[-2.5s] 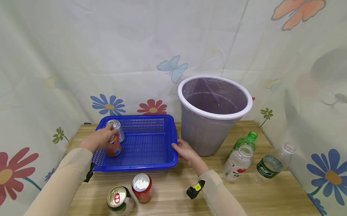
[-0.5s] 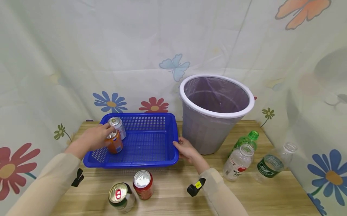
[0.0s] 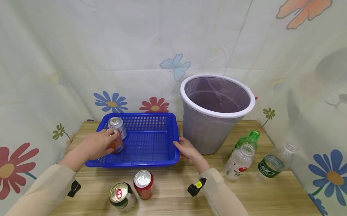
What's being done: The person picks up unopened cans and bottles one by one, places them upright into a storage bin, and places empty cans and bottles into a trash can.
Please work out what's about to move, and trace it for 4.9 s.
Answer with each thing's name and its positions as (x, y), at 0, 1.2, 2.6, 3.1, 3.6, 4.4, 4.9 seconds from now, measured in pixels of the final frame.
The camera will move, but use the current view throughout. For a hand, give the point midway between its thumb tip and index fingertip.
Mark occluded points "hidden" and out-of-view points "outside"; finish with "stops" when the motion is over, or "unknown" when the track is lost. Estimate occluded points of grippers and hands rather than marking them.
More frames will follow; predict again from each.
left hand: (121, 143) (124, 162) (133, 193) (134, 197) stops

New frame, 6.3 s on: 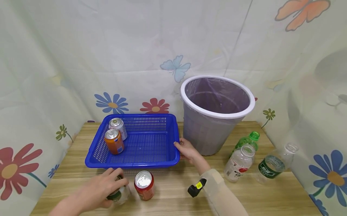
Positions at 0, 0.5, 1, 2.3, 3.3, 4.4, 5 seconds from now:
green and white can with gold top: (118, 193) (116, 187) (114, 182) (110, 168) (106, 156) (105, 150) (107, 151)
left hand: (126, 192) (122, 188) (120, 182) (116, 166) (113, 154) (110, 147) (114, 149)

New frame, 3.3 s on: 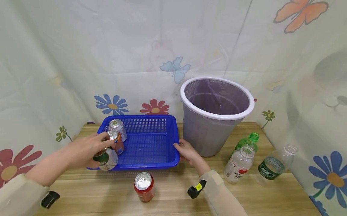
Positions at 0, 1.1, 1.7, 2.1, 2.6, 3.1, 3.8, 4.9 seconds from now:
green and white can with gold top: (106, 158) (104, 151) (107, 152) (108, 154) (109, 154) (110, 155) stops
left hand: (113, 156) (110, 148) (114, 150) (114, 152) (115, 153) (116, 154) stops

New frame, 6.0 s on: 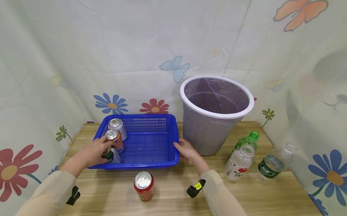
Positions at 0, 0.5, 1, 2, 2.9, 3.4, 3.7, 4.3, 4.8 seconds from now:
left hand: (116, 151) (116, 150) (116, 148) (131, 160) (147, 176) (153, 183) (155, 184) stops

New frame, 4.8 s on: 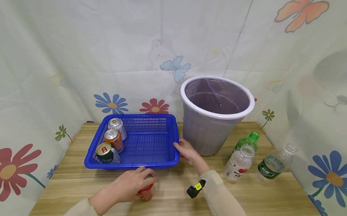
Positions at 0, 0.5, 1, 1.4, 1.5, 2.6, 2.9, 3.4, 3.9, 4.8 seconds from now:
red soda can: (145, 188) (145, 189) (145, 188) (145, 188) (145, 188) (143, 189) (142, 189) (140, 186) (138, 179) (137, 164)
left hand: (153, 186) (152, 186) (152, 187) (151, 187) (151, 187) (148, 188) (147, 187) (144, 187) (142, 179) (142, 164)

